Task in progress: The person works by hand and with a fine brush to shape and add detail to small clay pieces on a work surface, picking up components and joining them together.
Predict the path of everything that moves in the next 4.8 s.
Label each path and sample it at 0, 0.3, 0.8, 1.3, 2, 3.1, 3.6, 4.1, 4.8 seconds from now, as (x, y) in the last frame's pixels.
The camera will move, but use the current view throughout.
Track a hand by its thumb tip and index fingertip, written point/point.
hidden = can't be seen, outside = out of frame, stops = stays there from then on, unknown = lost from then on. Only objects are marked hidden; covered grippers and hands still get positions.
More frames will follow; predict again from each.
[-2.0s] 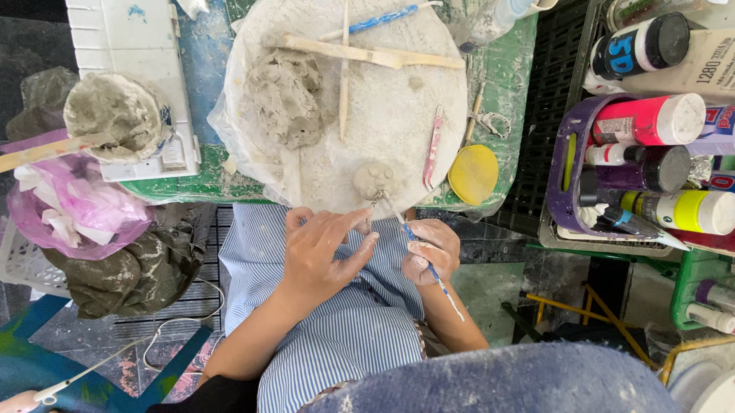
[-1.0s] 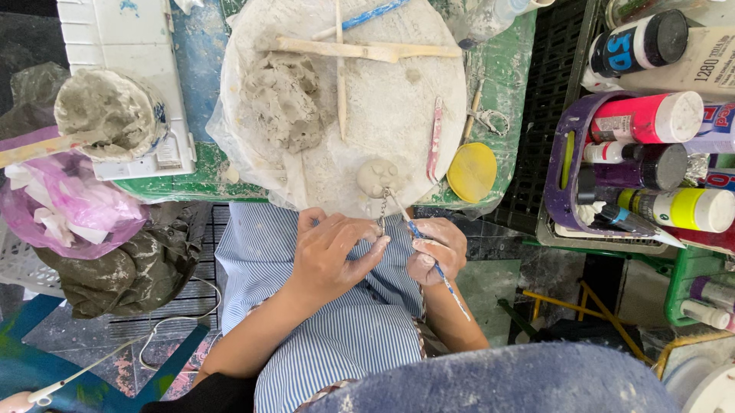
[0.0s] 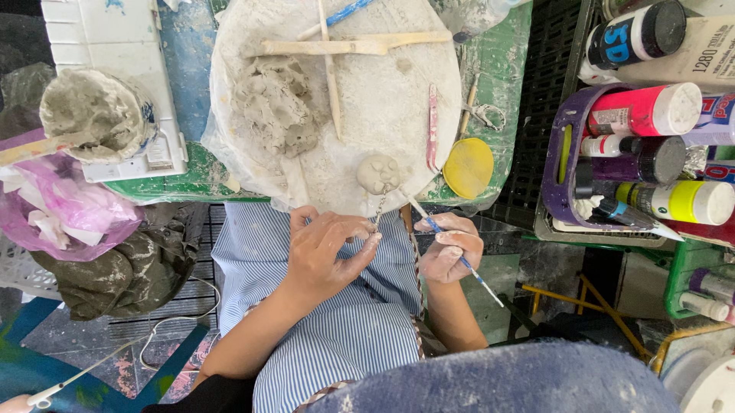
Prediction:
fine blue paintbrush: (449, 244) (471, 238) (448, 238) (447, 234) (446, 234) (447, 246) (432, 252) (437, 245) (443, 241)
left hand: (378, 236)/(363, 236) (370, 233)/(358, 225) (394, 240)/(380, 190) (394, 232)/(380, 187) (382, 216)/(379, 187) (380, 219)/(362, 199) (384, 201)/(369, 173) (382, 202)/(364, 173) (385, 204)/(370, 179)
right hand: (452, 246)/(447, 233) (478, 239)/(470, 226) (444, 233)/(439, 218) (442, 231)/(436, 217) (441, 233)/(435, 216) (445, 241)/(448, 233) (422, 244)/(430, 236) (427, 236)/(429, 229) (433, 228)/(434, 223)

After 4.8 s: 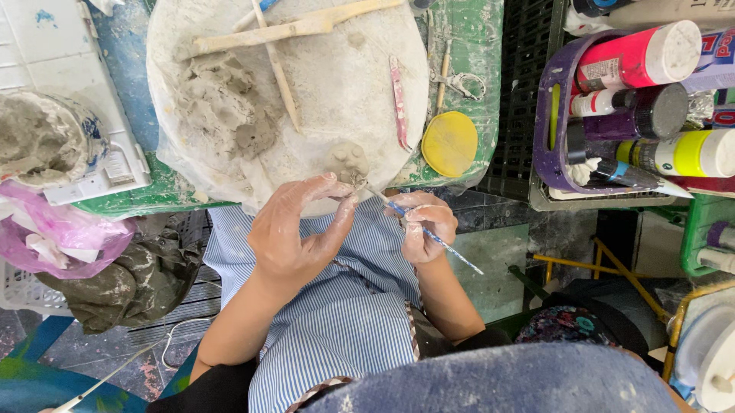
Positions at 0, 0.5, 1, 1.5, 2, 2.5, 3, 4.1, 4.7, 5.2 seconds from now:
fine blue paintbrush: (423, 229) (451, 200) (460, 205) (452, 192) (464, 190) (449, 155) (460, 137) (459, 170) (457, 188) (451, 201)
small round clay piece with keychain: (347, 163) (347, 163) (346, 164) (347, 164) (339, 168) (331, 172) stops
left hand: (349, 200)/(324, 177) (367, 216)/(358, 205) (362, 219)/(355, 209) (363, 224)/(351, 210) (350, 227)/(332, 209) (336, 224)/(311, 202) stops
right hand: (412, 217)/(413, 211) (438, 195)/(441, 188) (438, 194)/(433, 187) (448, 185)/(445, 177) (460, 184)/(450, 177) (423, 154)/(412, 154) (435, 136)/(424, 139) (419, 166)/(409, 167) (426, 181)/(416, 183) (426, 191)/(414, 190)

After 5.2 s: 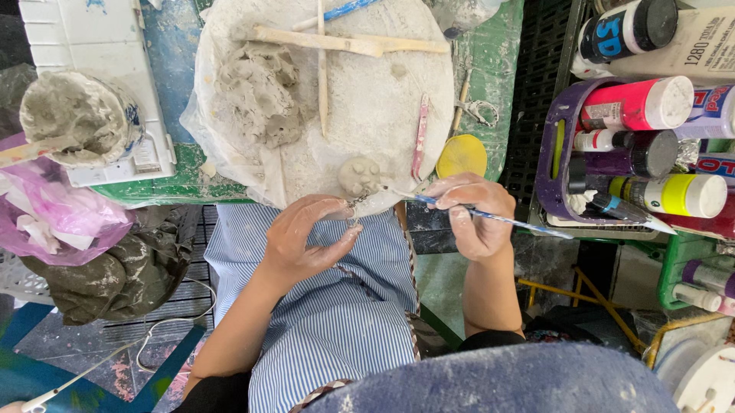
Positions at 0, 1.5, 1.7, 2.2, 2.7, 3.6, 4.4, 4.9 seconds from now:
fine blue paintbrush: (478, 213) (414, 205) (419, 206) (418, 213) (408, 177) (444, 177) (472, 192) (463, 179)
small round clay piece with keychain: (361, 177) (363, 177) (366, 177) (362, 184) (360, 183) (392, 162) (437, 194) (451, 176)
round white turntable board: (324, 99) (324, 99) (324, 99) (324, 99) (324, 99) (374, 112) (341, 136) (337, 120)
left hand: (359, 230)/(339, 202) (368, 222)/(342, 198) (365, 225)/(337, 193) (359, 216)/(335, 190) (333, 200)/(324, 179) (359, 164)/(354, 154) (403, 209)/(399, 171) (404, 195)/(397, 149)
right hand: (454, 202)/(442, 200) (391, 218)/(392, 206) (400, 216)/(397, 206) (391, 215)/(395, 211) (370, 189)/(394, 189) (427, 164)/(436, 169) (447, 181)/(462, 191) (433, 172)/(450, 181)

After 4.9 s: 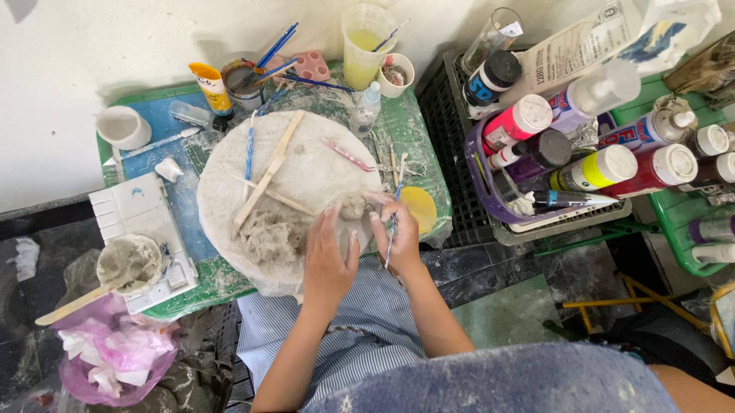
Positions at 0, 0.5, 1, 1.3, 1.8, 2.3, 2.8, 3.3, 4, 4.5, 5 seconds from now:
fine blue paintbrush: (395, 212) (399, 207) (423, 239) (408, 249) (396, 242) (397, 234) (399, 230) (403, 235) (415, 238) (421, 242) (423, 238)
small round clay piece with keychain: (353, 206) (356, 186) (354, 167) stops
round white turntable board: (291, 201) (292, 185) stops
left hand: (354, 237)/(333, 206) (363, 233)/(342, 202) (360, 259)/(338, 237) (265, 262)/(250, 252) (268, 259)/(249, 250) (274, 258)/(255, 253) (273, 257)/(254, 254) (271, 257)/(253, 253) (270, 258)/(250, 254) (267, 256)/(245, 253) (260, 255)/(238, 251)
right hand: (373, 214)/(385, 217) (375, 212)/(389, 212) (417, 233)/(421, 221) (393, 238)/(403, 234) (385, 231)/(390, 228) (387, 225)/(391, 221) (388, 222)/(390, 218) (393, 225)/(394, 222) (406, 228)/(407, 224) (411, 233)/(413, 229) (415, 229)/(414, 225)

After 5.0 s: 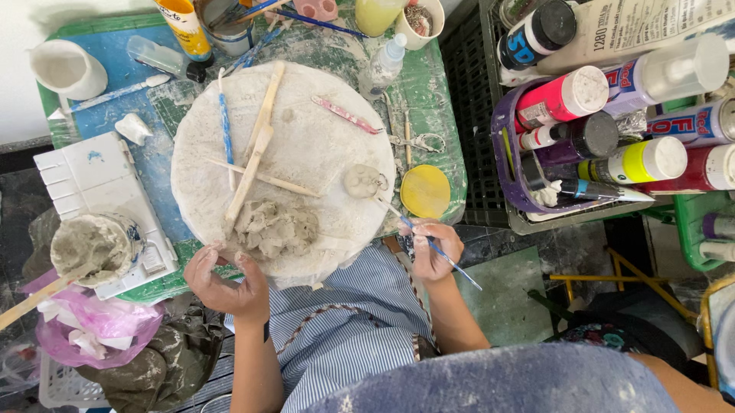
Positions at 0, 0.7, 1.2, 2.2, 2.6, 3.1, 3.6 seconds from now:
fine blue paintbrush: (430, 243) (418, 252) (413, 253) (410, 250) (418, 249) (445, 241) (397, 230)
left hand: (240, 254)/(213, 252) (237, 255)/(212, 253) (236, 257)/(208, 254) (232, 257)/(207, 255) (234, 257)/(207, 254) (184, 249)/(160, 252) (333, 266)/(325, 261)
right hand: (421, 231)/(420, 227) (406, 237)/(407, 234) (403, 243)/(401, 238) (402, 239)/(397, 234) (410, 237)/(408, 236) (438, 235)/(439, 231) (391, 227)/(384, 221)

